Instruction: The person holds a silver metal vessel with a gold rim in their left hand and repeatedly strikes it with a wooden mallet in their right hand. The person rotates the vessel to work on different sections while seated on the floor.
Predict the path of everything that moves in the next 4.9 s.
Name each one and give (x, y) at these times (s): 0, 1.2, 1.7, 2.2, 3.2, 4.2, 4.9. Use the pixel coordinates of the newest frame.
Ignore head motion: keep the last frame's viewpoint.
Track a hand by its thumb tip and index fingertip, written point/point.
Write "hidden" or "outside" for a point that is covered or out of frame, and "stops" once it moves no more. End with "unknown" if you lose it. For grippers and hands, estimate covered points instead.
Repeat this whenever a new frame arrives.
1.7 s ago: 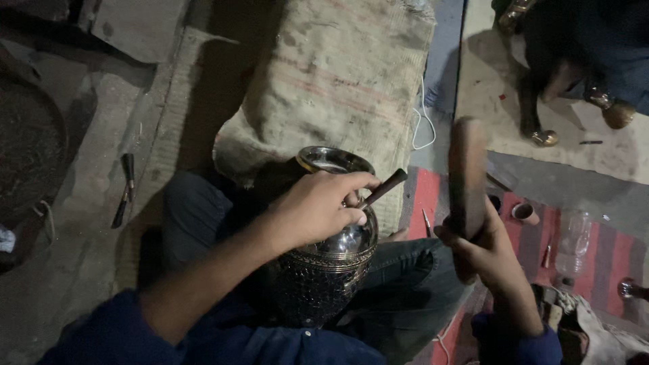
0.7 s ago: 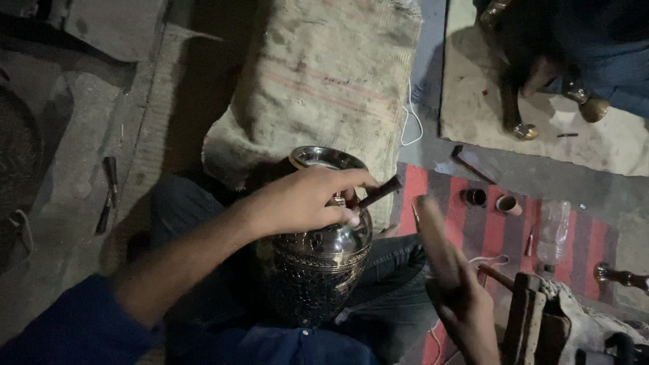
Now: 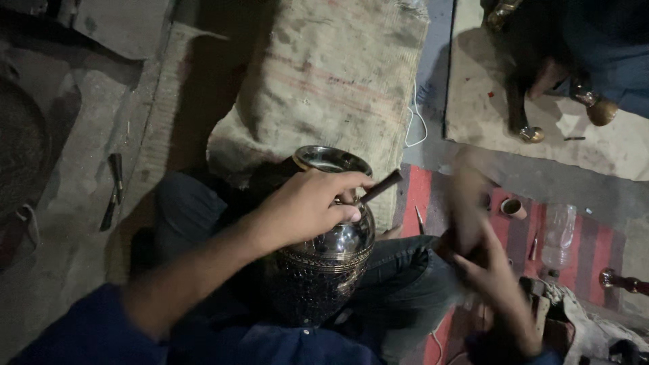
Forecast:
dark metal chisel: (378, 189) (321, 174) (338, 175) (339, 172) (322, 175) (359, 174) (386, 200)
flat wooden mallet: (469, 211) (377, 85) (379, 124) (397, 109) (408, 76) (429, 136) (438, 210)
left hand: (359, 215)/(374, 182) (336, 205)/(322, 176) (348, 207)/(335, 174) (346, 205)/(335, 170) (340, 202)/(317, 168) (358, 209)/(355, 165) (358, 224)/(379, 191)
right hand: (450, 252)/(470, 205) (413, 136)/(401, 85) (426, 136)/(406, 107) (431, 155)/(427, 105) (420, 141)/(411, 91) (432, 183)/(437, 158) (432, 245)/(442, 214)

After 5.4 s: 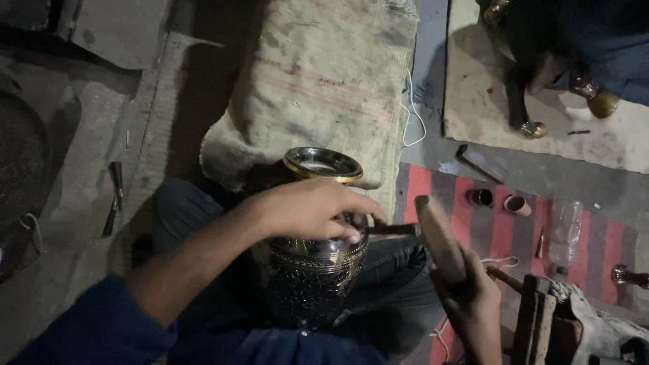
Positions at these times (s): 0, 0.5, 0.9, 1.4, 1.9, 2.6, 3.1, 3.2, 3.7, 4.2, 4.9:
dark metal chisel: (390, 230) (361, 181) (362, 182) (344, 177) (321, 182) (329, 180) (367, 191) (367, 191) (387, 211) (372, 196) (373, 218)
flat wooden mallet: (441, 246) (431, 207) (446, 142) (440, 129) (380, 131) (396, 111) (459, 147) (481, 162) (441, 234) (469, 269) (457, 220)
left hand: (354, 242)/(382, 220) (350, 216)/(354, 187) (348, 215)/(352, 186) (341, 213)/(336, 192) (335, 214)/(325, 197) (342, 212)/(328, 190) (356, 224)/(360, 193) (356, 225)/(363, 185) (352, 238)/(376, 211) (355, 229)/(373, 195) (356, 247)/(367, 213)
right hand: (436, 276)/(456, 250) (424, 238)/(432, 200) (440, 197)/(442, 162) (435, 176)/(435, 141) (427, 153)/(416, 119) (433, 156)/(429, 115) (453, 205)/(456, 165) (453, 209)/(466, 182) (435, 264)/(451, 238) (427, 296)/(456, 270) (455, 252)/(471, 219)

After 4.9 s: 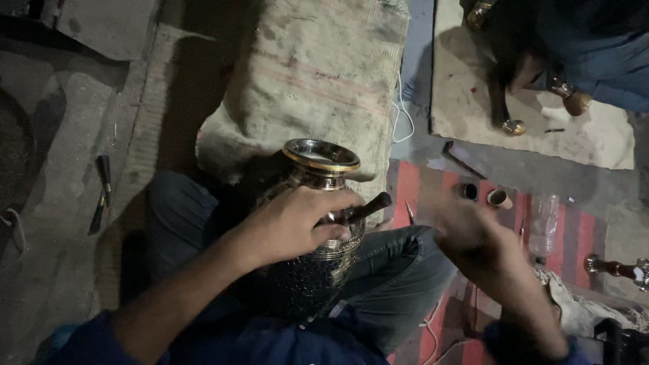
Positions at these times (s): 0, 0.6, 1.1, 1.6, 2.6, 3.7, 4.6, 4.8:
dark metal chisel: (367, 210) (338, 200) (370, 218) (374, 214) (312, 208) (323, 202) (381, 226) (381, 224)
flat wooden mallet: (446, 213) (419, 197) (402, 227) (445, 223) (394, 157) (399, 172) (473, 253) (475, 243)
left hand: (351, 238)/(361, 205) (341, 230)/(336, 190) (347, 244)/(365, 214) (347, 239)/(367, 209) (327, 229)/(314, 212) (336, 230)/(327, 210) (351, 247)/(379, 222) (349, 246)/(368, 224)
right hand: (444, 244)/(459, 211) (467, 225)/(456, 189) (431, 254)/(431, 226) (436, 256)/(446, 228) (436, 186)/(422, 141) (464, 183)/(451, 162) (422, 268)/(440, 248) (433, 267)/(455, 249)

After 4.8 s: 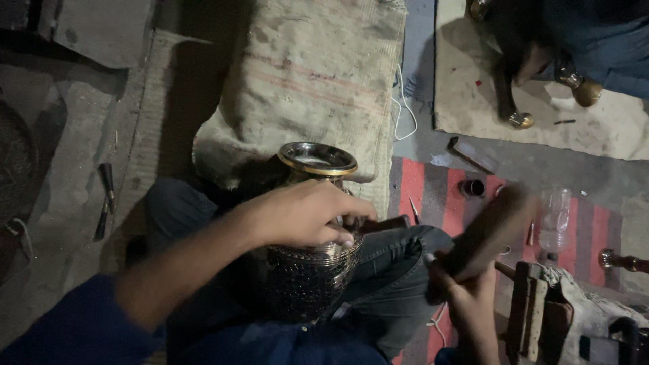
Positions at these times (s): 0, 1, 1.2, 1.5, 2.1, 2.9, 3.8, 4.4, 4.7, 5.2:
dark metal chisel: (382, 225) (310, 213) (308, 216) (326, 206) (377, 224) (382, 219) (338, 196) (309, 202) (321, 197) (346, 192)
flat wooden mallet: (482, 241) (406, 160) (383, 181) (412, 141) (436, 223) (459, 232) (428, 140) (433, 75) (401, 124) (433, 159)
left hand: (350, 248)/(369, 225) (330, 229)/(316, 218) (330, 232)/(318, 222) (336, 230)/(327, 209) (356, 244)/(375, 214) (347, 242)/(376, 217) (337, 227)/(332, 196) (334, 224)/(315, 211) (339, 222)/(327, 202) (347, 224)/(346, 185)
right hand: (439, 266)/(462, 248) (425, 190)/(415, 167) (456, 184)/(428, 156) (420, 189)/(417, 144) (451, 255)/(462, 237) (434, 266)/(449, 243) (445, 191)/(445, 152) (429, 142)/(431, 82) (436, 173)/(427, 112) (458, 196)/(461, 141)

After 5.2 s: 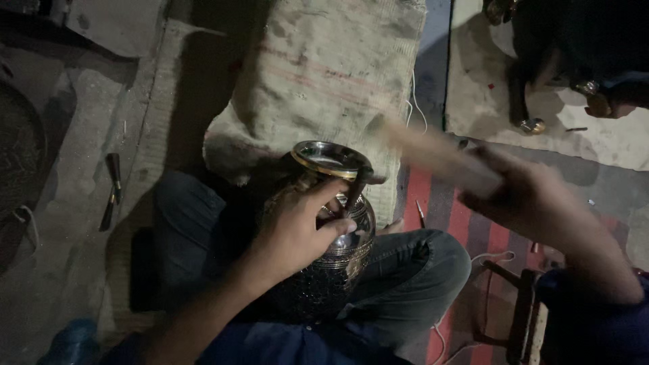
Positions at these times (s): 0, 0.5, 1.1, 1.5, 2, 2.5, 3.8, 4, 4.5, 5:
dark metal chisel: (356, 193) (338, 183) (346, 202) (376, 216) (391, 253) (391, 252) (341, 182) (353, 184) (390, 216) (396, 234)
flat wooden mallet: (444, 162) (445, 210) (490, 161) (483, 220) (493, 301) (499, 315) (453, 157) (437, 160) (501, 217) (456, 277)
left hand: (356, 225)/(356, 185) (348, 218)/(348, 183) (349, 230)/(346, 190) (362, 247)/(375, 213) (360, 264)/(394, 248) (358, 262)/(393, 248) (351, 218)/(345, 175) (355, 219)/(354, 174) (360, 245)/(386, 219) (363, 255)/(398, 224)
right hand: (467, 201)/(473, 145) (447, 254)/(454, 213) (459, 219)/(473, 186) (475, 257)/(496, 213) (452, 307)/(486, 277) (434, 311)/(474, 293) (459, 200)/(455, 148) (476, 205)/(475, 157) (462, 255)/(484, 223) (437, 292)/(465, 272)

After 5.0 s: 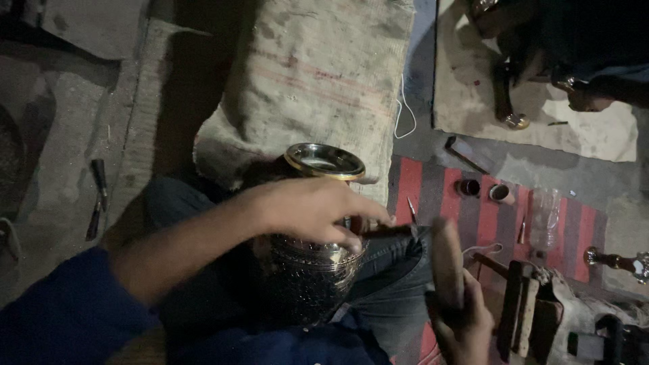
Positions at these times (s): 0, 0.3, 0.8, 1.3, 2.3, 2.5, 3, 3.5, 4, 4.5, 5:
dark metal chisel: (389, 232) (388, 239) (382, 224) (345, 191) (376, 204) (383, 212) (384, 214) (351, 182) (315, 169) (323, 165) (348, 174)
flat wooden mallet: (448, 272) (422, 265) (479, 260) (432, 198) (473, 180) (442, 232) (432, 240) (455, 137) (389, 152) (390, 76) (404, 145)
left hand: (358, 254)/(392, 223) (352, 253)/(383, 234) (351, 245)/(379, 221) (345, 222)/(352, 179) (358, 236)/(376, 199) (350, 240)/(375, 212) (348, 238)/(369, 221) (343, 215)/(345, 185) (331, 201)/(318, 169) (333, 200)/(321, 164) (342, 211)/(345, 167)
right hand: (430, 287)/(457, 266) (416, 292)/(437, 271) (440, 279)/(463, 263) (457, 240)/(460, 197) (457, 245)/(465, 208) (436, 278)/(463, 237) (423, 273)/(439, 246) (451, 203)/(457, 152) (452, 172)/(435, 141) (416, 146)/(406, 101) (423, 184)/(416, 144)

